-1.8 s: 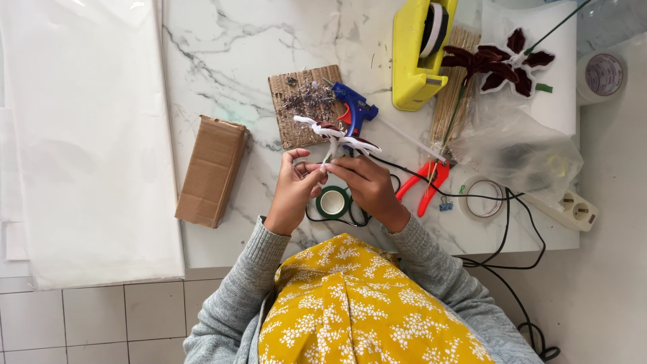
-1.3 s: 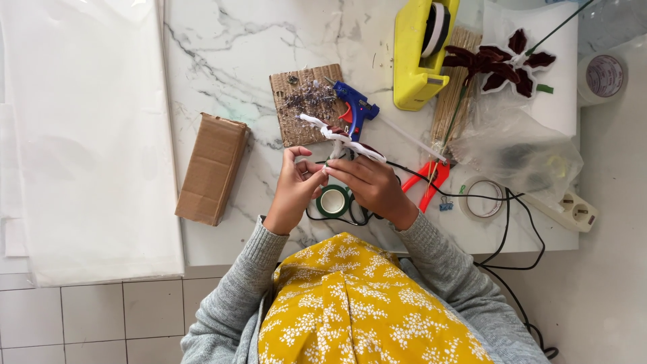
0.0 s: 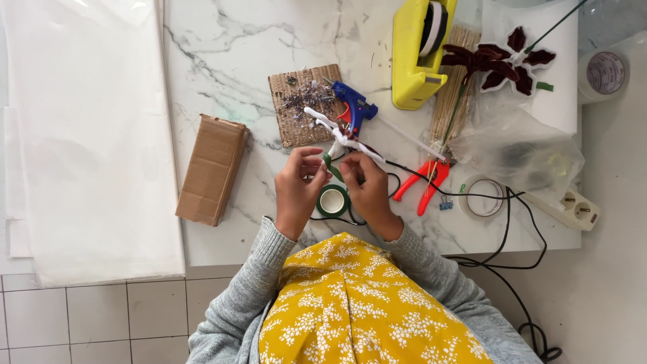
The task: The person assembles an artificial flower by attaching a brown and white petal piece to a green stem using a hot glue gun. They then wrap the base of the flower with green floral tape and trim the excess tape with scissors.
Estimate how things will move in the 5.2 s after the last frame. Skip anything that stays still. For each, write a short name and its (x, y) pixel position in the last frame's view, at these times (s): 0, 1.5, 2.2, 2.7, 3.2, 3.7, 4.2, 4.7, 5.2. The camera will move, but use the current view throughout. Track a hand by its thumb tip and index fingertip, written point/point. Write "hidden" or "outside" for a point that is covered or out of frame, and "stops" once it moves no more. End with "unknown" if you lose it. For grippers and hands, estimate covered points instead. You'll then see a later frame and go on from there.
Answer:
maroon and white artificial flower: (342, 138) (350, 139) (355, 136) (358, 134) (356, 131) (362, 134) (369, 137) (376, 134) (340, 125)
left hand: (323, 166)/(319, 151) (331, 170)/(335, 166) (339, 169)/(339, 171) (342, 165)/(345, 167) (338, 169)/(342, 169) (345, 172)/(345, 173) (344, 176)/(348, 179) (350, 169)/(352, 165) (324, 160)/(330, 162)
right hand: (343, 165)/(343, 161) (339, 165)/(339, 160) (340, 163)/(343, 164) (344, 159)/(344, 158) (343, 158)/(343, 158) (347, 160)/(352, 164) (347, 163)/(345, 160) (346, 157)/(357, 167) (334, 159)/(335, 158)

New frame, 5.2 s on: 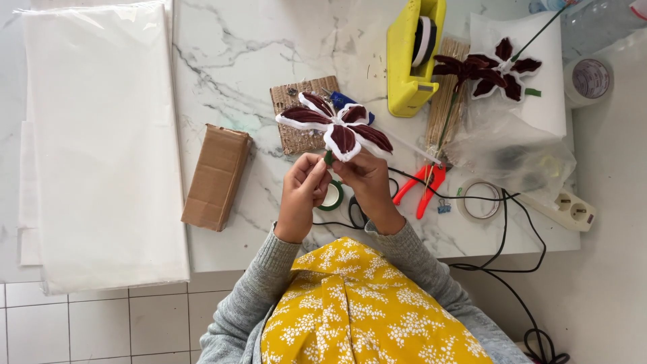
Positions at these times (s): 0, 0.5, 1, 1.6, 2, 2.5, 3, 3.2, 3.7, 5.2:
maroon and white artificial flower: (337, 128) (345, 135) (348, 129) (370, 120) (365, 116) (357, 110) (342, 101) (347, 103) (354, 98) (332, 89)
left hand: (322, 162)/(328, 164) (327, 168)/(331, 174) (329, 164)/(333, 173) (338, 176)/(339, 179) (339, 174)/(342, 181) (331, 171)/(336, 175) (313, 163)/(322, 171) (313, 161)/(329, 175) (318, 169)/(328, 179) (326, 152)/(316, 152)
right hand: (332, 161)/(333, 160) (332, 167)/(333, 161) (333, 163)/(336, 165) (345, 145)/(357, 153) (345, 146)/(353, 158) (339, 148)/(333, 137) (331, 161)/(327, 149) (328, 161)/(322, 147) (328, 161)/(324, 150) (317, 169)/(319, 163)

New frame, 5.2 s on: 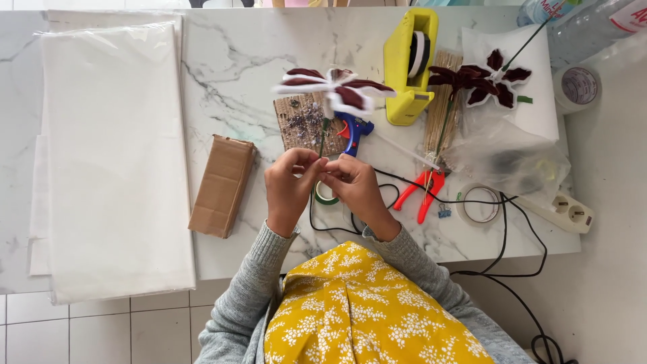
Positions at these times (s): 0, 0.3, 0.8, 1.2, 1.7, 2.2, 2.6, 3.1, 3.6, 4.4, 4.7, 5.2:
maroon and white artificial flower: (332, 99) (282, 89) (276, 85) (270, 88) (273, 70) (279, 77) (281, 59) (276, 47) (258, 49) (240, 63) (239, 65) (246, 73)
black-handled scissors: (360, 215) (360, 215) (360, 215) (360, 215) (360, 215) (360, 215) (360, 215) (354, 209) (411, 201) (329, 202) stops
green floral tape roll: (327, 191) (327, 191) (327, 191) (327, 191) (327, 191) (327, 191) (327, 191) (327, 191) (334, 208) stops
left hand: (327, 159)/(317, 159) (306, 150)/(312, 152) (317, 154)/(318, 148) (322, 164)/(320, 164) (322, 169)/(321, 168) (304, 172)/(299, 173) (313, 161)/(304, 164) (310, 148)/(300, 151) (297, 142)/(288, 146) (301, 145)/(294, 153) (303, 146)/(296, 156) (307, 155)/(299, 163)
right hand: (319, 175)/(320, 169) (317, 181)/(315, 174) (318, 180)/(316, 173) (320, 180)/(322, 175) (320, 179)/(320, 174) (371, 173)/(371, 170) (370, 203)/(376, 200) (355, 225)/(361, 198) (430, 225)/(423, 202) (345, 215)/(324, 225) (336, 221)/(314, 219) (340, 219)/(314, 216)

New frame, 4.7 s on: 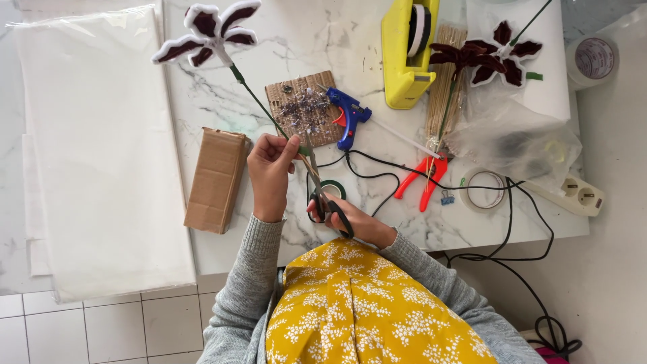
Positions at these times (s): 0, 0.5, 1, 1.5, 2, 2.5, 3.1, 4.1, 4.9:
maroon and white artificial flower: (220, 51) (229, 59) (219, 60) (204, 62) (181, 97) (156, 140) (155, 134) (135, 160) (149, 166)
blue hot glue gun: (349, 108) (349, 108) (349, 108) (349, 108) (349, 108) (349, 108) (349, 108) (355, 118) (330, 153)
black-handled scissors: (321, 194) (323, 194) (323, 189) (367, 188) (383, 187) stops
left hand: (295, 136)/(288, 146) (299, 145)/(292, 154) (296, 144)/(290, 153) (289, 149)/(288, 149) (302, 168)/(297, 170) (286, 160)/(287, 154) (273, 139)/(275, 137) (244, 127)/(243, 126) (263, 132)/(261, 131)
right hand: (332, 214)/(310, 210) (336, 212)/(310, 208) (324, 208)/(319, 215) (382, 209)/(387, 183) (312, 182)/(315, 172) (296, 169)/(296, 163) (309, 149)/(317, 129) (338, 135)/(355, 123) (337, 168)/(330, 171)

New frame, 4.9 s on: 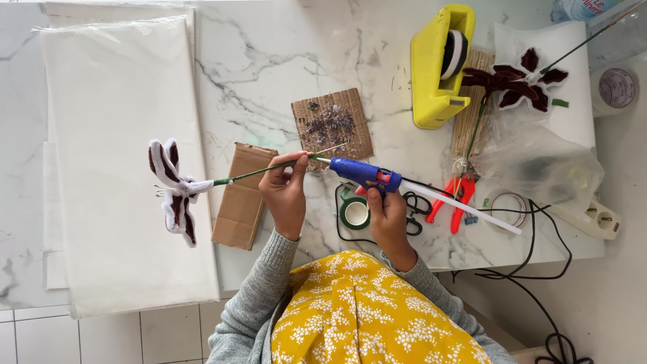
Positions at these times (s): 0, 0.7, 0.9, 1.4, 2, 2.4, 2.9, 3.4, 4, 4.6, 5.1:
maroon and white artificial flower: (194, 187) (194, 189) (193, 190) (178, 191) (184, 159) (184, 165) (178, 170) (177, 174) (184, 184) (185, 204) (181, 192)
blue hot glue gun: (368, 175) (368, 174) (367, 175) (379, 160) (363, 138) stops
left hand: (306, 154)/(305, 153) (305, 154)/(304, 154) (305, 155)/(303, 155) (292, 153)/(289, 153) (314, 172)/(310, 172) (313, 172)/(312, 171) (309, 171)/(307, 171) (305, 166)/(304, 167) (314, 168)/(312, 167) (319, 176)/(319, 177) (316, 175)/(320, 180)
right hand: (375, 191)/(365, 192) (374, 187)/(365, 189) (371, 188)/(363, 191) (386, 171)/(376, 174) (344, 179)/(336, 173) (342, 179)/(341, 174) (338, 175)/(338, 172) (321, 175)/(322, 160) (326, 171)/(327, 161) (339, 163)/(338, 152) (336, 166)/(332, 155)

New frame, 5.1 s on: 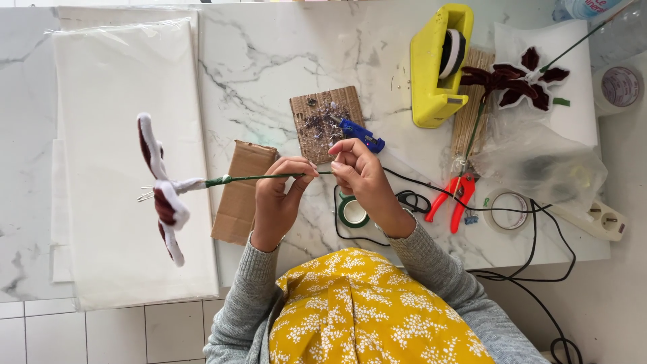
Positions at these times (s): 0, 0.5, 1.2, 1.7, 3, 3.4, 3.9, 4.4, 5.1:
maroon and white artificial flower: (182, 187) (177, 156) (236, 89) (353, 87) (535, 82) stops
blue hot glue gun: (362, 135) (362, 135) (362, 135) (362, 135) (368, 132) (386, 116) (379, 108) (393, 115) (354, 111)
glue-stained cardboard square: (327, 123) (327, 123) (327, 123) (327, 123) (331, 121) (360, 111) (355, 103) (373, 100) (337, 104)
left hand: (313, 170)/(316, 175) (306, 168)/(313, 176) (317, 153)/(322, 147) (357, 170)/(371, 155) (321, 157)/(318, 150) (339, 144)/(340, 137) (340, 129)/(350, 131) (359, 141)/(360, 157) (334, 141)/(338, 150)
right hand: (333, 162)/(330, 152) (332, 168)/(323, 176) (329, 176)/(327, 169) (346, 197)/(349, 191) (353, 163)/(370, 155) (367, 145)/(392, 121) (354, 139)/(378, 117) (374, 144)/(398, 128) (423, 102)/(460, 91)

